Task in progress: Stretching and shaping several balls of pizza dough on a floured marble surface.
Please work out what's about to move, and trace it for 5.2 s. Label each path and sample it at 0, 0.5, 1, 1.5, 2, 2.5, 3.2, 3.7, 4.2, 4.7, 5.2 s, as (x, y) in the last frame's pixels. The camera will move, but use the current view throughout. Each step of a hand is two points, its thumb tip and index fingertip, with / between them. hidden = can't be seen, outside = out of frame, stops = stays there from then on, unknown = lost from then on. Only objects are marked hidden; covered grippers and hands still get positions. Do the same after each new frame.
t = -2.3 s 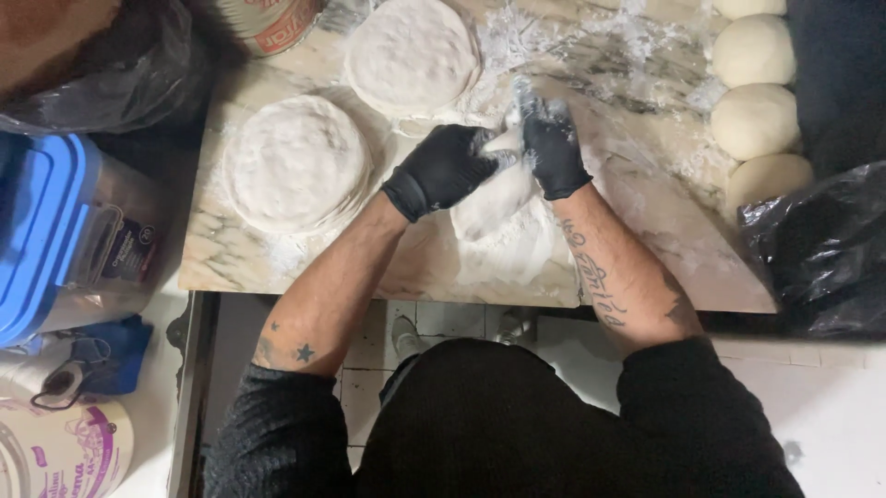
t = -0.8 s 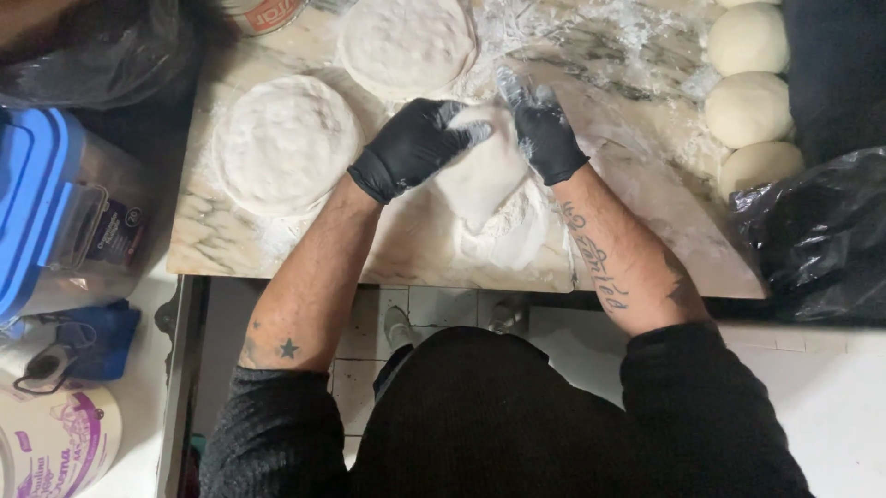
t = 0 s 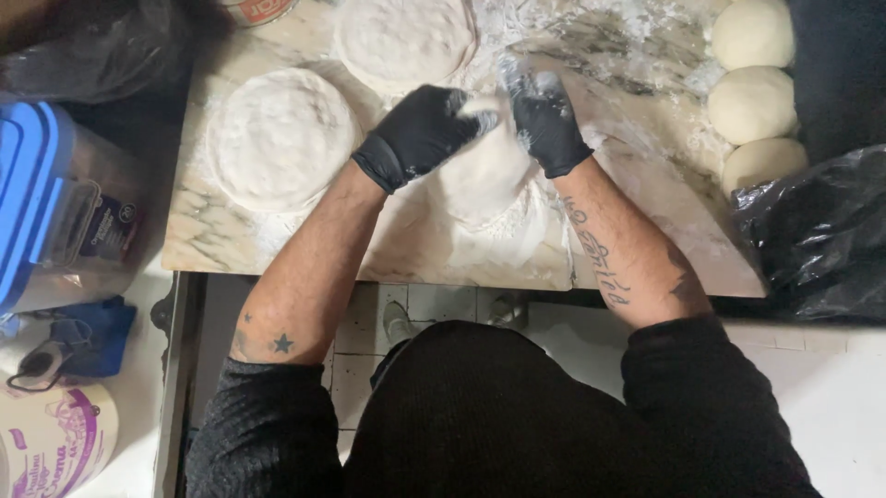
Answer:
pizza dough piece: (486, 162) (492, 153) (493, 153) (497, 150) (494, 148) (481, 153) (536, 50) (509, 157) (515, 172) (508, 161) (508, 158)
left hand: (493, 122)/(469, 128) (500, 124)/(489, 121) (499, 127)/(484, 119) (496, 133)/(485, 118) (494, 131)/(476, 127) (487, 121)/(452, 126) (505, 52)/(505, 17) (459, 195)/(481, 165) (506, 189)/(512, 156) (512, 206)/(511, 178) (507, 215)/(505, 163)
right hand: (522, 96)/(515, 57) (538, 91)/(534, 48) (528, 98)/(520, 56) (525, 98)/(518, 58) (520, 93)/(509, 59) (532, 78)/(507, 65) (569, 65)/(574, 53) (529, 208)/(512, 171) (531, 231)/(535, 163) (534, 266)/(519, 181) (540, 257)/(517, 176)

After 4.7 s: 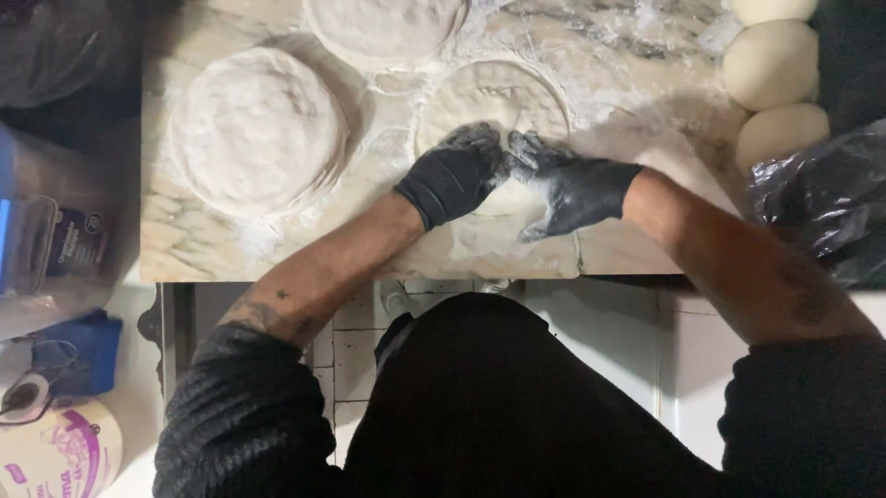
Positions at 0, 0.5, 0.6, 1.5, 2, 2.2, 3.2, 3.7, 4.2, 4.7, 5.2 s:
pizza dough piece: (493, 134) (492, 130) (491, 128) (472, 106) (464, 115) (466, 121) (478, 187) (474, 152) (466, 108) (481, 133) (448, 133)
left hand: (499, 182)/(497, 152) (493, 194)/(490, 137) (498, 163)/(490, 121) (512, 147)/(524, 92) (513, 140)/(517, 106) (461, 119)/(469, 90) (398, 162)/(407, 146) (488, 171)/(475, 132) (496, 187)/(477, 135) (460, 122)/(436, 84) (422, 123)/(433, 115)
right hand: (523, 247)/(506, 156) (529, 237)/(503, 151) (531, 223)/(505, 146) (537, 208)/(515, 132) (552, 113)/(550, 107) (508, 103)/(506, 87) (562, 186)/(562, 161) (498, 203)/(501, 121) (536, 209)/(514, 132) (542, 125)/(550, 112) (504, 111)/(491, 100)

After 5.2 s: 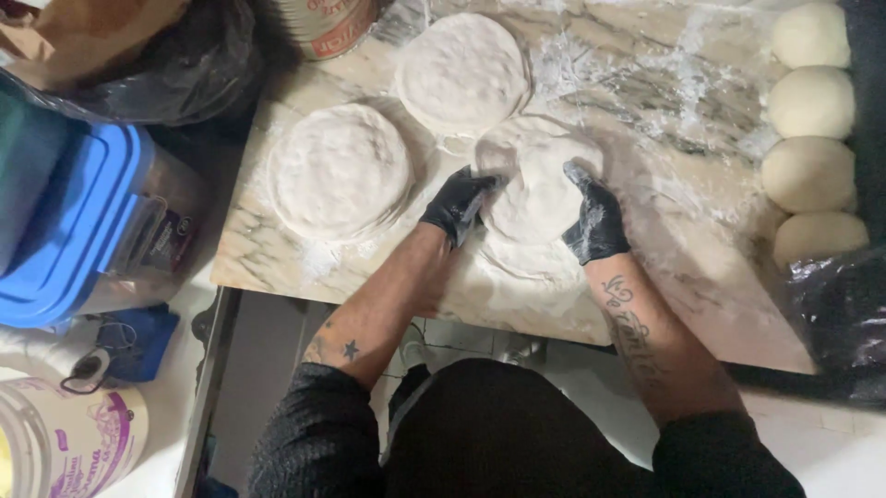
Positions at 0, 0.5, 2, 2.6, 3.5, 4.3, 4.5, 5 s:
pizza dough piece: (536, 180) (478, 71) (373, 137) stops
pizza dough piece: (818, 239) (818, 239) (818, 239) (862, 150) (527, 126) (420, 176) (418, 197) (503, 191)
black plastic cover sheet: (847, 304) (847, 304) outside outside (872, 166) (783, 39) (841, 26) (679, 349)
left hand: (499, 174)/(508, 169) (428, 57)/(430, 60) (669, 199)/(687, 193) (752, 175)/(741, 164) (474, 130)/(479, 112) (387, 184)/(388, 173) (385, 211)/(388, 203) (462, 182)/(459, 164)
right hand: (573, 171)/(561, 161) (535, 94)/(533, 101) (769, 221)/(801, 202) outside (863, 71)/outside (608, 22)/outside (645, 79)/(670, 29) (567, 246)/(573, 209)

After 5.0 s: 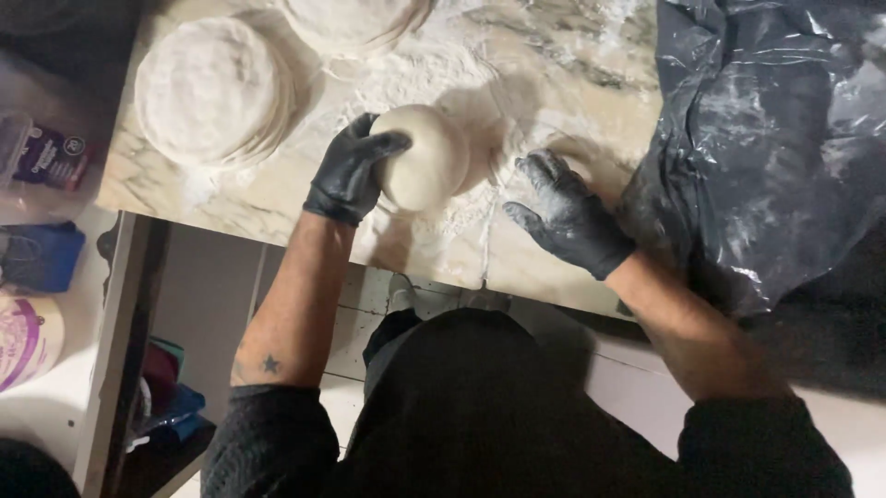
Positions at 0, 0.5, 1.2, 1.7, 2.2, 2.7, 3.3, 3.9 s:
pizza dough piece: (418, 156) (328, 225) (352, 260) (352, 261) (320, 251) (304, 247) (367, 237) (342, 255)
left hand: (396, 134)/(395, 111) (373, 271)/(366, 224) (393, 203)/(383, 160) (394, 247)/(401, 182) (356, 217)/(354, 192) (338, 222)/(316, 172) (397, 181)/(384, 163) (379, 218)/(377, 209)
right hand: (517, 205)/(525, 164) (431, 134)/(445, 92) (434, 251)/(457, 223) (427, 269)/(467, 221) (368, 301)/(412, 237) (411, 195)/(397, 161) (401, 240)/(421, 197) (416, 165)/(414, 155)

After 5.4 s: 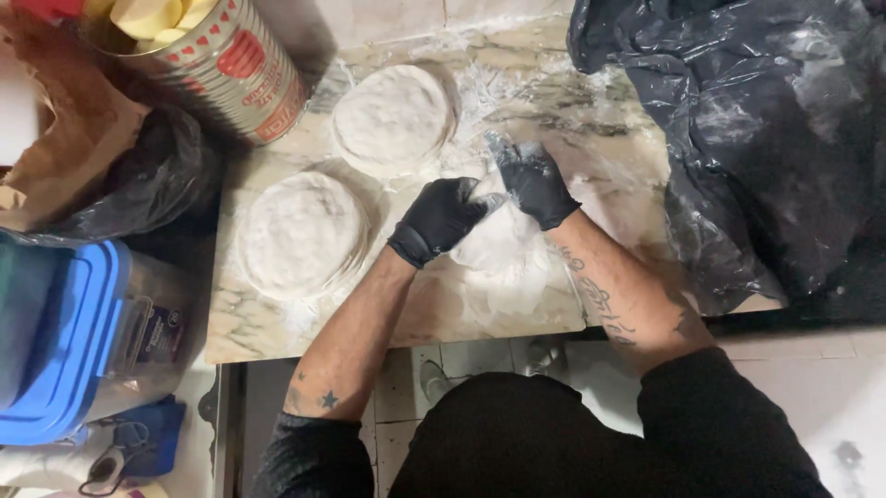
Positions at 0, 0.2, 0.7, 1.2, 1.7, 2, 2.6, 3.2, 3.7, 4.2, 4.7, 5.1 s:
pizza dough piece: (493, 227) (489, 219) (490, 214) (482, 211) (486, 207) (481, 206) (484, 200) (483, 201) (485, 202) (482, 195) (470, 190) (462, 157)
left hand: (489, 198)/(473, 200) (486, 194)/(477, 196) (485, 189)/(477, 192) (476, 186)/(470, 187) (481, 184)/(463, 188) (476, 186)/(470, 186) (477, 175)/(469, 177) (485, 178)/(465, 181) (475, 176)/(462, 177) (472, 170)/(462, 174) (475, 165)/(455, 168) (431, 128)/(434, 120)
right hand: (514, 166)/(491, 135) (516, 164)/(496, 130) (512, 162)/(494, 134) (504, 156)/(492, 123) (507, 151)/(491, 117) (503, 155)/(489, 124) (507, 149)/(488, 117) (507, 147)/(488, 113) (494, 146)/(478, 113) (501, 136)/(486, 105) (504, 137)/(493, 109) (508, 143)/(499, 143)

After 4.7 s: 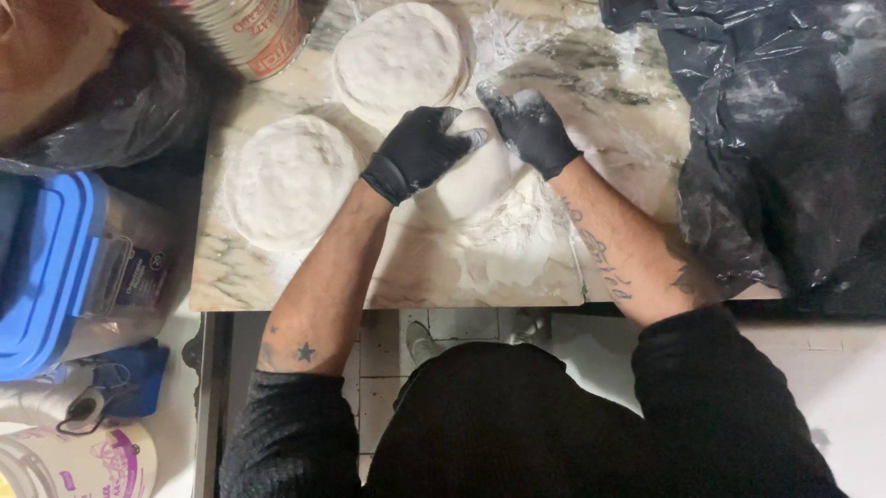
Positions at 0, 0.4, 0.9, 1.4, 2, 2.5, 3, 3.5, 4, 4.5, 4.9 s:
pizza dough piece: (473, 165) (467, 129) (511, 132) (509, 153) (499, 147) (500, 151) (500, 147) (496, 151) (500, 151) (498, 163) (485, 183)
left hand: (482, 138)/(460, 140) (436, 95)/(439, 87) (475, 136)/(484, 116) (484, 196)/(480, 181) (496, 207)/(486, 197) (521, 188)/(511, 158) (497, 210)/(487, 171) (527, 232)/(511, 169) (526, 155)/(525, 119) (515, 148)/(510, 117) (431, 153)/(478, 140)
right hand: (510, 110)/(500, 79) (515, 117)/(505, 116) (546, 137)/(529, 120) (535, 228)/(520, 168) (541, 249)/(524, 182) (533, 218)/(520, 160) (541, 224)/(518, 150) (556, 252)/(523, 169) (552, 242)/(528, 171) (566, 155)/(565, 153) (480, 193)/(470, 164)

